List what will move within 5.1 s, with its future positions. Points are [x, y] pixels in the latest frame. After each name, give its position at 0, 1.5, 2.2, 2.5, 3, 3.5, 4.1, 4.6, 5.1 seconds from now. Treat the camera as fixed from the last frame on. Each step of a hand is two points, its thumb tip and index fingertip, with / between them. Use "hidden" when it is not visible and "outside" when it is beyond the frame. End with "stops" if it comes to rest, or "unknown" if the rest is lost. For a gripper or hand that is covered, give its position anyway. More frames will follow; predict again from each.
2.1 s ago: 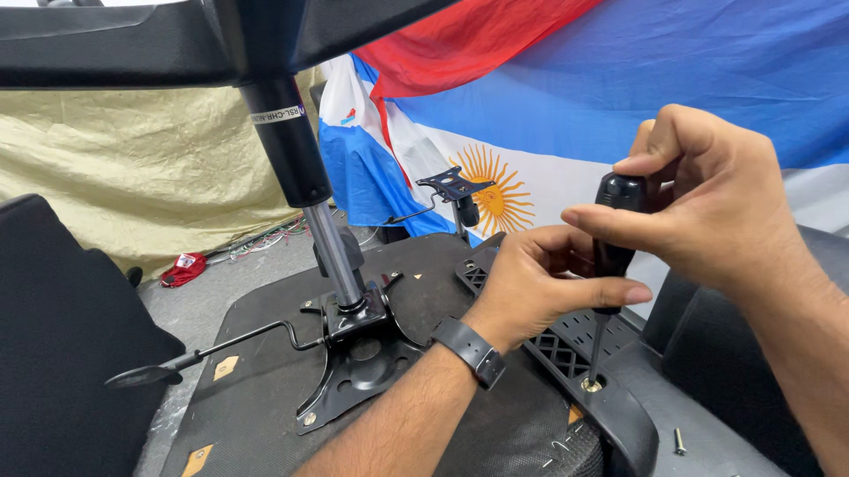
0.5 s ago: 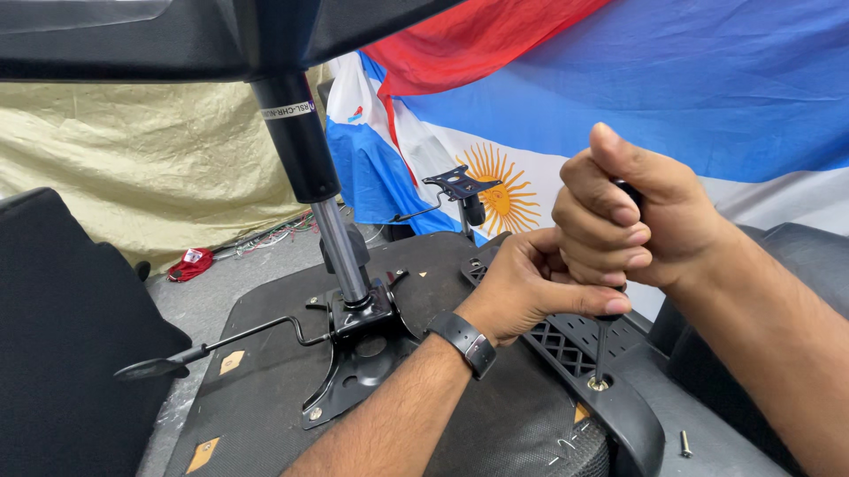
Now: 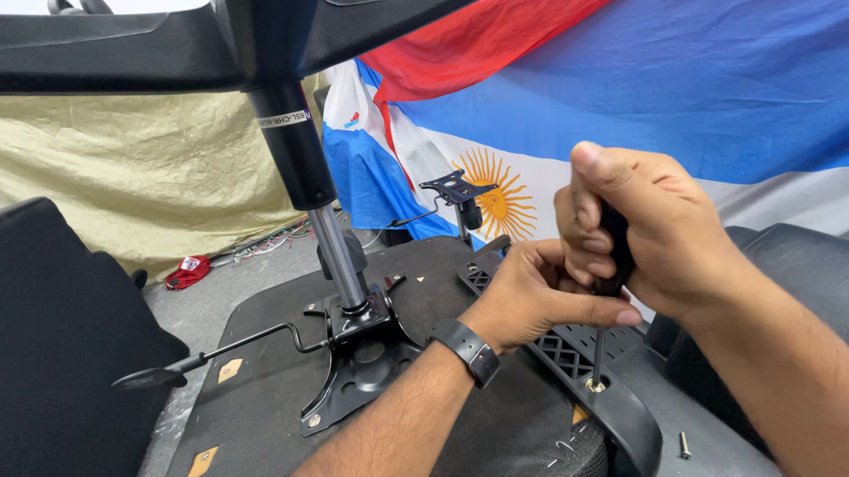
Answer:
left hand: [622, 316]/[615, 275] [620, 320]/[627, 278] [605, 314]/[618, 290] [616, 317]/[621, 294] [616, 309]/[617, 286] [629, 316]/[623, 291] [605, 311]/[602, 281] [619, 311]/[601, 283] [630, 339]/[604, 306]
right hand: [592, 151]/[604, 219] [590, 167]/[634, 227] [572, 172]/[611, 226] [587, 163]/[606, 218] [584, 157]/[605, 210] [588, 163]/[610, 219] [547, 167]/[590, 219] [564, 170]/[591, 224] [598, 156]/[612, 223]

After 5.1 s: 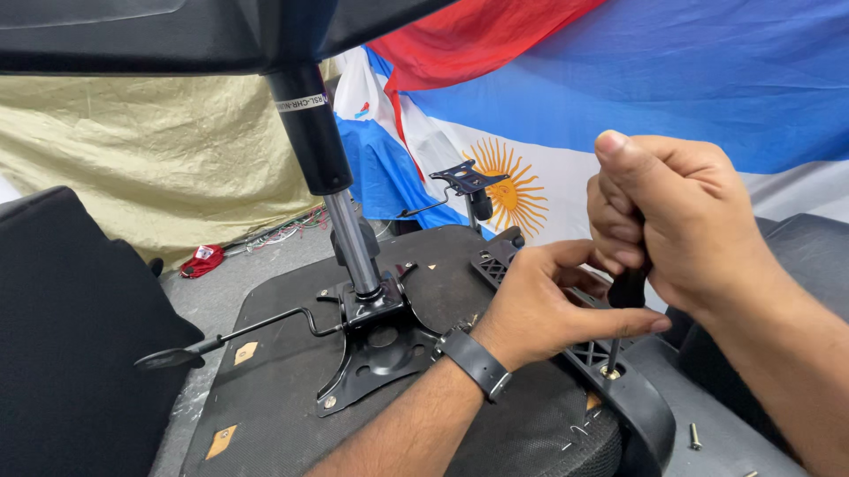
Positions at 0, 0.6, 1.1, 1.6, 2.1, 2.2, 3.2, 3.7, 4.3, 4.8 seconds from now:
left hand: [645, 325]/[618, 293] [646, 327]/[654, 310] [640, 309]/[634, 287] [627, 311]/[638, 294] [635, 308]/[620, 280] [634, 310]/[623, 280] [616, 315]/[628, 291] [646, 315]/[634, 287] [643, 330]/[625, 296] [645, 318]/[635, 298]
right hand: [615, 142]/[629, 208] [638, 173]/[677, 242] [619, 165]/[655, 220] [610, 163]/[634, 226] [585, 174]/[614, 222] [594, 173]/[627, 221] [614, 178]/[621, 226] [632, 151]/[658, 228] [639, 138]/[638, 208] [637, 154]/[672, 215]

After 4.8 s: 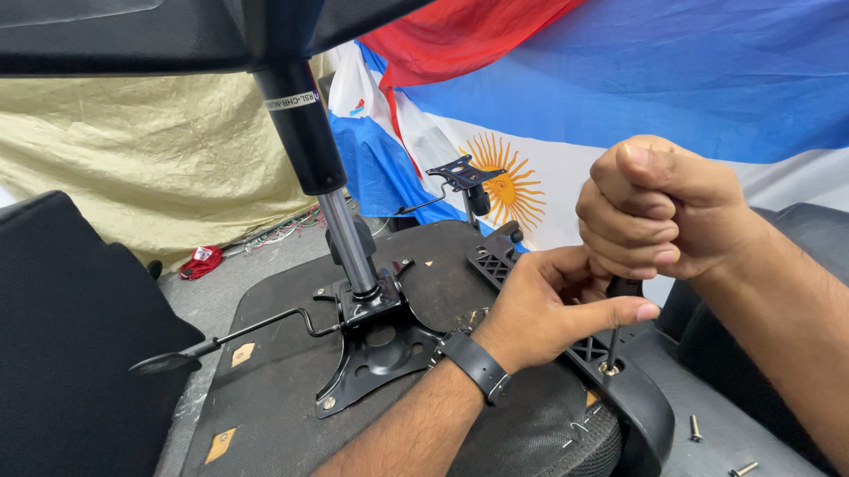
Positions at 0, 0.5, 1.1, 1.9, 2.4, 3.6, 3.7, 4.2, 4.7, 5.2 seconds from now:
black-handled screwdriver: [626, 281] [626, 282] [627, 278] [611, 276] [613, 275] [616, 272] [615, 267] [789, 283] [698, 424] [672, 331]
left hand: [644, 312]/[633, 291] [665, 297]/[641, 287] [639, 308]/[630, 291] [639, 297]/[616, 283] [643, 298]/[626, 281] [637, 300]/[621, 286] [635, 301]/[613, 280] [693, 384]/[671, 357] [667, 315]/[672, 314] [502, 260]/[511, 246]
right hand: [633, 143]/[670, 206] [633, 146]/[663, 217] [613, 136]/[630, 215] [622, 140]/[643, 198] [612, 136]/[639, 203] [588, 154]/[602, 199] [580, 189]/[590, 193] [733, 260]/[721, 291] [686, 443]/[683, 429] [626, 337]/[628, 341]

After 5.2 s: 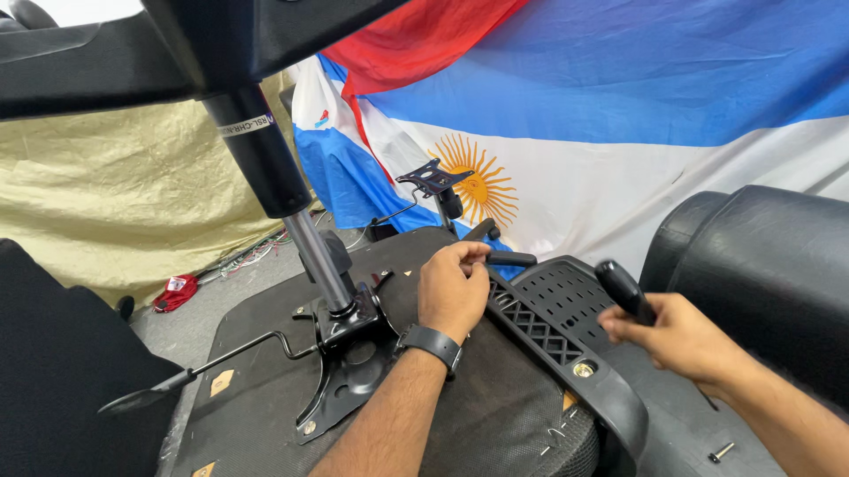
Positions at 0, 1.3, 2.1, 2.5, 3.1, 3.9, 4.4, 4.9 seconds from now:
black-handled screwdriver: [650, 319] [565, 295] [567, 297] [564, 270] [525, 267] [524, 280] [528, 281] [535, 278]
brass-colored screw: hidden hidden [539, 300] [517, 285] hidden hidden hidden hidden
left hand: [477, 265]/[485, 250] [486, 282]/[483, 258] [494, 302]/[488, 230] [485, 297]/[496, 246] [476, 289]/[490, 275] [484, 290]/[483, 274] [485, 294]/[484, 278] [480, 294]/[491, 281]
right hand: [607, 329]/[609, 333] [521, 297]/[533, 302] [525, 301]/[534, 306] [526, 276]/[523, 279] [504, 291]/[512, 289] [496, 296]/[512, 288] [501, 304]/[519, 300] [514, 303]/[515, 295]

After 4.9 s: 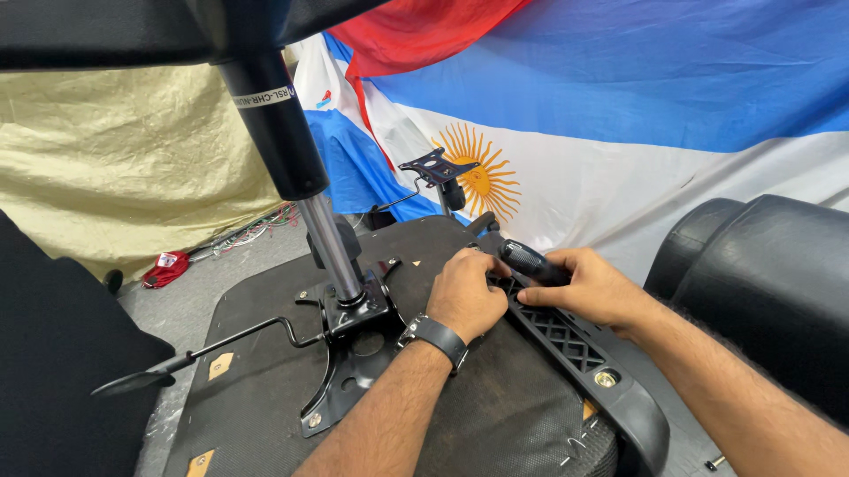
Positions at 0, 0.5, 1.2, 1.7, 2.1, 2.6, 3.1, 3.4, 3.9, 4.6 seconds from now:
black-handled screwdriver: [550, 274] [541, 275] [553, 276] [558, 273] [546, 271] [579, 250] [551, 197] [542, 203] [522, 213] [525, 208]
left hand: [495, 288]/[506, 276] [493, 282]/[490, 271] [490, 280]/[495, 273] [503, 293]/[507, 286] [493, 284]/[497, 271] [494, 268]/[504, 244] [508, 274]/[535, 253] [507, 275]/[530, 255] [542, 260]/[525, 252] [536, 262]/[522, 248]
right hand: [527, 299]/[528, 290] [514, 299]/[520, 288] [517, 299]/[524, 292] [521, 294]/[530, 292] [516, 292]/[519, 286] [556, 232]/[541, 229] [531, 191]/[569, 84] [522, 197]/[556, 98] [490, 207]/[512, 120] [496, 198]/[529, 112]

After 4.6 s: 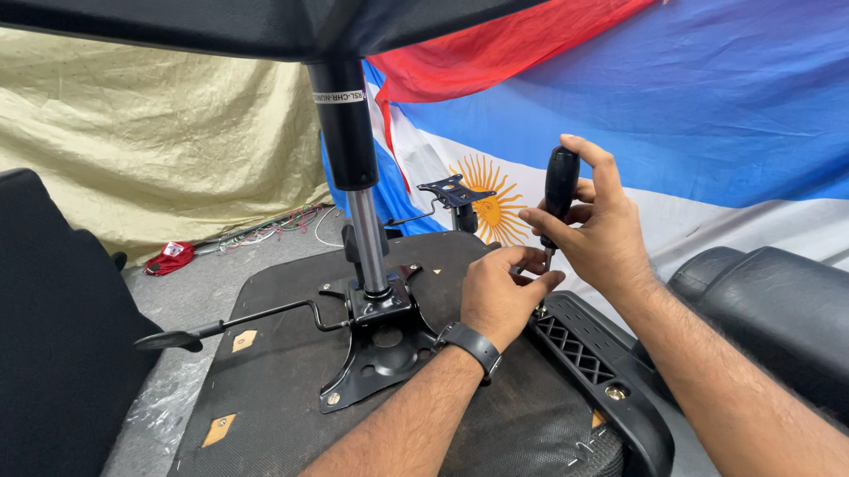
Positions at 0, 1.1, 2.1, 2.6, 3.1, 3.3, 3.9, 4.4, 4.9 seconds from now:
left hand: [556, 277]/[544, 264] [544, 278]/[545, 267] [542, 290]/[545, 277] [540, 306]/[544, 284] [542, 312]/[536, 269] [543, 315]/[539, 272] [534, 320]/[538, 277] stops
right hand: [528, 214]/[569, 141] [526, 192]/[540, 157] [542, 180]/[567, 159] [540, 180]/[581, 162] [544, 180]/[582, 156] [552, 173]/[573, 153] [543, 182]/[577, 165] [546, 177]/[588, 160] [557, 175]/[589, 167]

